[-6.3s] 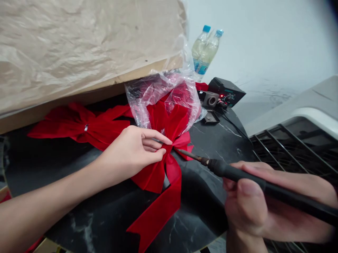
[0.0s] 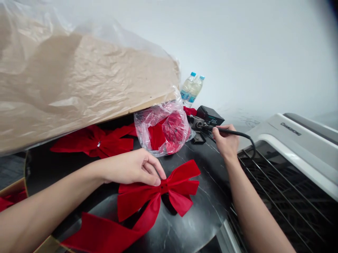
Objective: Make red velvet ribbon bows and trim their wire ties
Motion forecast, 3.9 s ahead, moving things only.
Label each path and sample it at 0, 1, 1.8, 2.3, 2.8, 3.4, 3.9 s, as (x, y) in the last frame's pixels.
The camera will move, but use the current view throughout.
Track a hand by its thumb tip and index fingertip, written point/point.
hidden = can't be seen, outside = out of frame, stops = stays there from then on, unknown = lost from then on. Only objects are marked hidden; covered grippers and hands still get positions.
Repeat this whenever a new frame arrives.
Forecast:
black soldering iron: (212, 129) (202, 126) stops
red velvet bow: (164, 186) (141, 204) hidden hidden hidden hidden hidden
red velvet bow: (99, 144) (99, 144) (97, 146) (87, 141) (140, 176) (146, 166) (146, 166)
left hand: (163, 186)/(165, 181) (130, 208)/(133, 198) unknown
right hand: (213, 128)/(216, 129) (196, 136)/(201, 145) (94, 152)/(101, 136) (107, 136)/(102, 130) (140, 169)/(129, 161) (166, 133)/(164, 135) (168, 135)/(167, 130)

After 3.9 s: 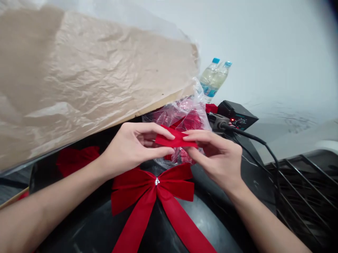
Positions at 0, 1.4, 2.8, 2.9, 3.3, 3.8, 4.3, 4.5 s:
red velvet bow: (157, 182) (157, 182) hidden hidden (179, 219) (185, 210) (181, 206) (181, 202)
short red velvet strip: (177, 139) (176, 150) (261, 192) outside outside (209, 231) (211, 228) (210, 223)
left hand: (175, 152)/(177, 138) (175, 152)/(178, 146) unknown
right hand: (186, 146)/(184, 140) (177, 156)/(176, 152) (269, 208)/(270, 205) outside outside (221, 236)/(218, 238) (225, 227)/(216, 226) (223, 222)/(216, 222)

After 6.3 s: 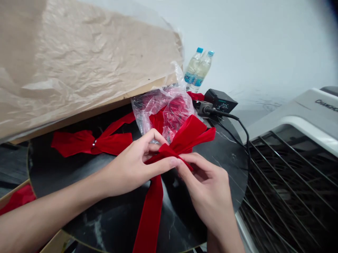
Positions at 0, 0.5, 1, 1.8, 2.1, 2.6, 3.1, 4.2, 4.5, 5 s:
red velvet bow: (168, 155) (168, 155) (168, 154) (171, 155) (171, 155) (173, 157) (174, 171) (177, 174) (176, 172) (164, 150)
short red velvet strip: (173, 155) (171, 155) (170, 152) (172, 153) (173, 153) (175, 156) (176, 171) (179, 168) (176, 171) (166, 150)
left hand: (177, 165)/(166, 150) (175, 157)/(159, 152) (172, 154)/(165, 147) (170, 153)/(166, 146) (171, 153)/(166, 144) (174, 155)/(167, 146) (179, 166)/(167, 158) (182, 166)/(175, 180) (182, 173)/(174, 168) (173, 153)/(163, 143)
right hand: (175, 161)/(171, 159) (172, 161)/(169, 159) (175, 160)/(177, 159) (177, 161)/(182, 168) (178, 160)/(185, 170) (181, 162)/(190, 175) (182, 169)/(192, 179) (209, 207)/(197, 206) (195, 201)/(184, 200) (176, 222)/(171, 229)

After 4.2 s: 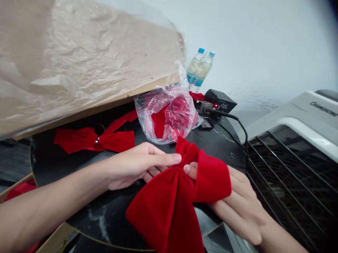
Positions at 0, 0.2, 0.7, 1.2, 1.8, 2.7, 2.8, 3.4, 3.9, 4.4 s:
red velvet bow: (181, 169) (179, 168) (168, 147) (175, 155) (173, 159) (170, 155) (171, 155) (169, 152) stops
short red velvet strip: (182, 164) (179, 167) (170, 147) (177, 154) (180, 159) (173, 155) (174, 155) (173, 152) (173, 152) (174, 150)
left hand: (186, 162)/(179, 175) (185, 169)/(177, 164) (177, 149)/(167, 140) (181, 151)/(170, 148) (182, 159)/(169, 152) (177, 155)/(165, 148) (177, 156)/(164, 148) (176, 153)/(166, 149) (175, 150)/(169, 150) (172, 147)/(169, 149)
right hand: (212, 199)/(200, 200) (197, 195)/(187, 194) (179, 215)/(174, 221) unknown

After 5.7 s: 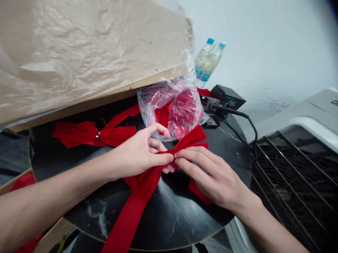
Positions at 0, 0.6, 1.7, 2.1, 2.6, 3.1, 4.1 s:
red velvet bow: (172, 157) (169, 165) (176, 167) (172, 157) (177, 156) (176, 146) (171, 144)
short red velvet strip: (174, 157) (171, 165) (176, 165) (178, 157) (184, 156) (179, 144) (174, 144)
left hand: (180, 157)/(169, 140) (173, 176)/(182, 147) (180, 172)/(181, 153) (176, 161)/(172, 165) (184, 160)/(176, 166) (180, 145)/(175, 149) (174, 151)/(172, 150)
right hand: (186, 170)/(178, 163) (178, 168)/(179, 163) (181, 166)/(173, 168) (187, 168)/(186, 163) (190, 166)/(186, 167) (181, 160)/(183, 157) (188, 216)/(182, 203)

